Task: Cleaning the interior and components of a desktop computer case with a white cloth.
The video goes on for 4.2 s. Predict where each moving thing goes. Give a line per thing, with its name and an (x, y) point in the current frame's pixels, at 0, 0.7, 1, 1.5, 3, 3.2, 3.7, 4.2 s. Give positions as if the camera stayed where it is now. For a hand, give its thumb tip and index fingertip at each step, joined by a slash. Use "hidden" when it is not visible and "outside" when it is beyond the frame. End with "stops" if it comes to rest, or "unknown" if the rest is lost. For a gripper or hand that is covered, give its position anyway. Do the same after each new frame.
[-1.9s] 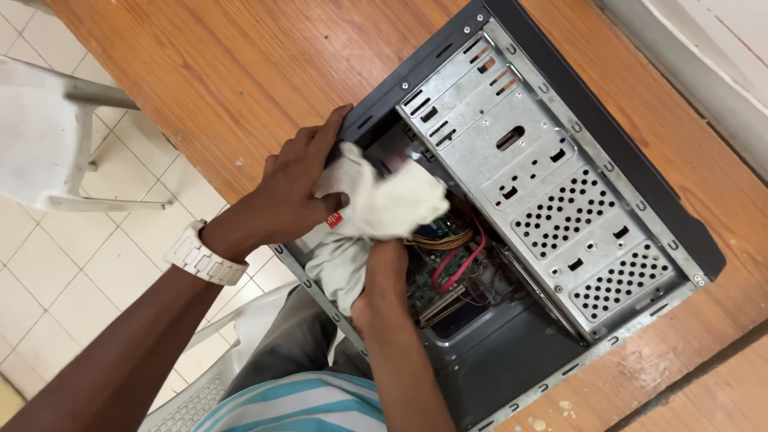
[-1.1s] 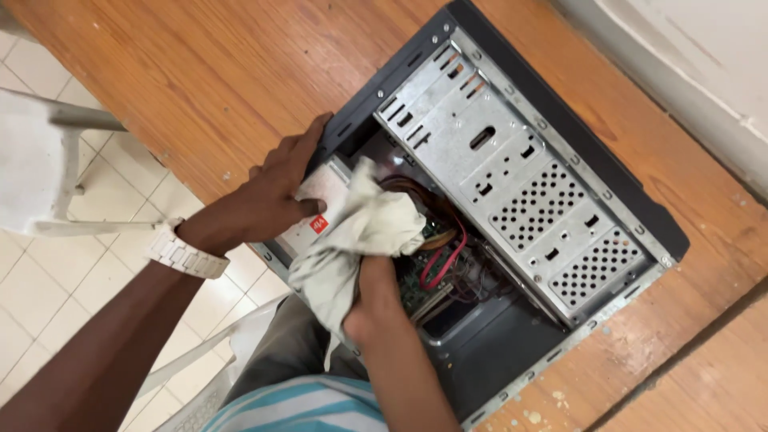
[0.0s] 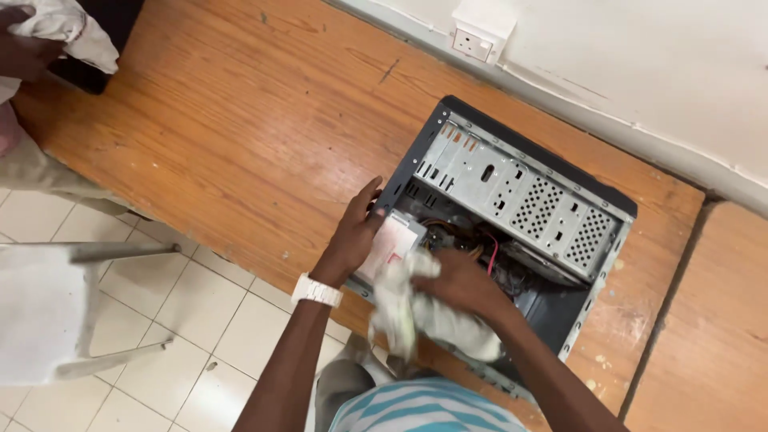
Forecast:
white cloth: (416, 308) (410, 283) (447, 248) (450, 252) (388, 259) (404, 248) (398, 260) (404, 261)
left hand: (379, 210)/(380, 180) (403, 220)/(389, 185) (408, 224)/(389, 170) (413, 210)/(405, 208) (402, 214)/(393, 158) (401, 210)/(397, 164) (403, 220)/(400, 200) (403, 219)/(402, 198)
right hand: (415, 282)/(422, 273) (418, 304)/(425, 275) (452, 253)/(471, 231) (455, 251)/(480, 230) (392, 302)/(363, 277) (406, 294)/(387, 262) (404, 299)/(373, 268) (415, 293)/(393, 270)

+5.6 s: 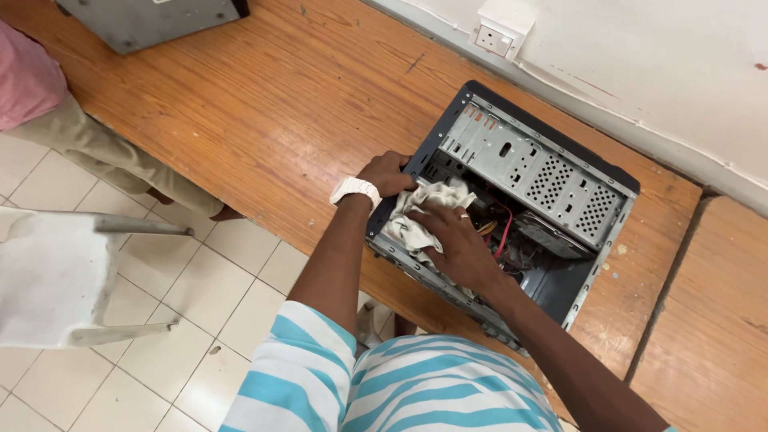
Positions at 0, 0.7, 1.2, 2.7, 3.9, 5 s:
white cloth: (425, 215) (427, 218) (419, 213) (424, 231) (423, 237) (438, 223)
left hand: (413, 186)/(413, 174) (418, 189)/(414, 174) (417, 189)/(413, 174) (405, 168)/(402, 169) stops
right hand: (426, 249)/(410, 211) (434, 236)/(417, 206) (431, 240)/(412, 210) (442, 254)/(413, 227) (438, 256)/(420, 225) (443, 241)/(423, 210)

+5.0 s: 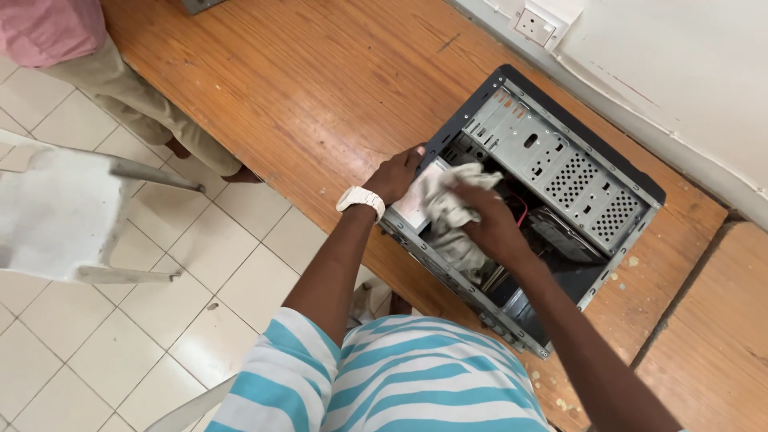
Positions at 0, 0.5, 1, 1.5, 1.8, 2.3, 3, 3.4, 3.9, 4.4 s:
white cloth: (451, 210) (446, 211) (451, 229) (442, 218) (456, 192) (443, 185) (429, 208) (453, 201) (449, 210) (438, 205)
left hand: (421, 147)/(421, 146) (423, 150)/(421, 150) (420, 149)/(414, 151) (429, 167)/(417, 130) (431, 164)/(424, 139) (433, 161)/(422, 146) (429, 163)/(417, 154) (423, 169)/(416, 151) (425, 172)/(428, 138) (422, 150)/(414, 142)
right hand: (453, 229)/(438, 195) (444, 205)/(434, 205) (453, 198)/(444, 200) (447, 197)/(432, 200) (461, 196)/(466, 172) (454, 214)/(446, 189) (441, 254)/(427, 226) (464, 174)/(449, 173) (453, 166)/(446, 173) (441, 168)/(431, 179)

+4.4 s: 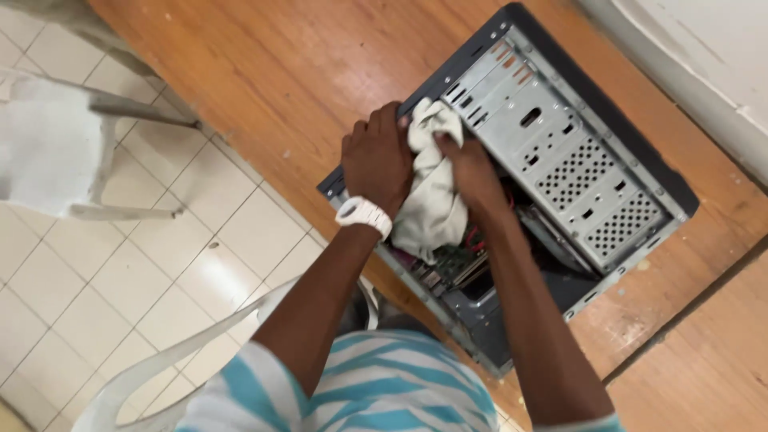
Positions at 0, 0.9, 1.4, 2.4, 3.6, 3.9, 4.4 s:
white cloth: (432, 180) (425, 191) (417, 205) (424, 193) (431, 220) (441, 209) (427, 222)
left hand: (403, 121)/(396, 108) (406, 127)/(400, 109) (403, 131)/(398, 110) (402, 134)/(397, 108) (424, 193)/(406, 118) (413, 194)/(415, 120) (408, 196)/(407, 122)
right hand: (438, 136)/(427, 145) (437, 139)/(429, 142) (417, 132)/(415, 128) (433, 151)/(427, 159) (444, 201)/(426, 200) (455, 194)/(440, 194) (433, 208)/(434, 209)

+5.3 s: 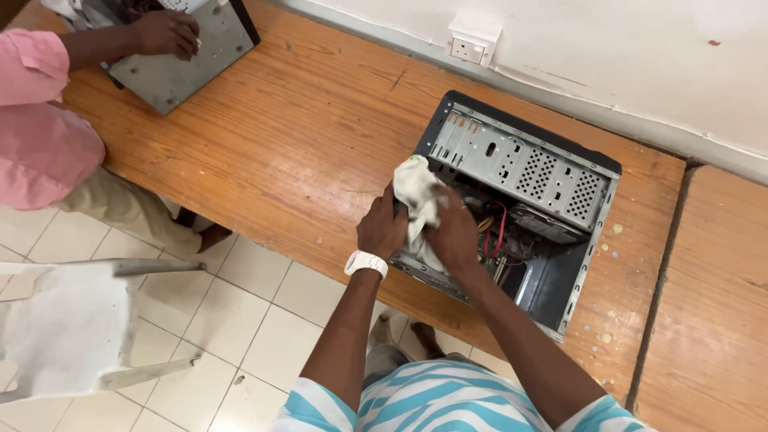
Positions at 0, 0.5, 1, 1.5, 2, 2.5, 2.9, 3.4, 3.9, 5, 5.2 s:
white cloth: (416, 202) (425, 217) (429, 220) (420, 215) (421, 208) (419, 203) (424, 236) (450, 265) (522, 268) (533, 270) (529, 269)
left hand: (404, 204)/(392, 178) (408, 213)/(396, 175) (407, 214)/(399, 173) (397, 202)/(393, 175) (397, 201)/(397, 180) (396, 201)/(396, 177) (402, 202)/(397, 176) (402, 206)/(395, 178) (506, 227)/(515, 207) (506, 217)/(505, 212) (488, 206)/(499, 209)
right hand: (429, 222)/(430, 197) (433, 226)/(427, 199) (423, 204)/(437, 173) (416, 234)/(421, 195) (421, 220)/(422, 197) (415, 211)/(411, 190) (425, 258)/(416, 238) (463, 268)/(458, 253) (524, 273)/(531, 238) (542, 271)/(545, 244) (536, 271)/(539, 241)

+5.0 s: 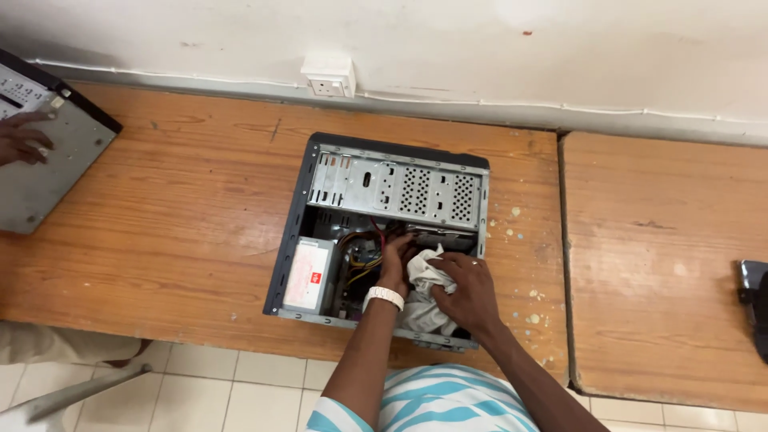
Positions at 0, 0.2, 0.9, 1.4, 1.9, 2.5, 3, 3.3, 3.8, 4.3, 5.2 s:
white cloth: (427, 288) (422, 289) (418, 280) (427, 285) (420, 278) (415, 294) (425, 284) (439, 261) (423, 256) (436, 253) (426, 263)
left hand: (408, 236)/(410, 230) (390, 229)/(403, 228) (379, 223)/(401, 219) (379, 228)/(402, 232) (368, 225)/(393, 226) (395, 228)/(410, 227) (412, 245)/(419, 248) (409, 252)/(417, 255) (395, 243)/(387, 248) (420, 234)/(420, 236) (407, 229)/(393, 213)
right hand: (436, 286)/(432, 260) (429, 290)/(423, 260) (427, 262)/(419, 253) (441, 261)/(433, 252) (436, 257)/(429, 254) (427, 298)/(420, 278) (437, 272)/(431, 257) (449, 250)/(427, 207) (464, 244)/(426, 212) (450, 246)/(429, 219) (447, 259)/(426, 243)

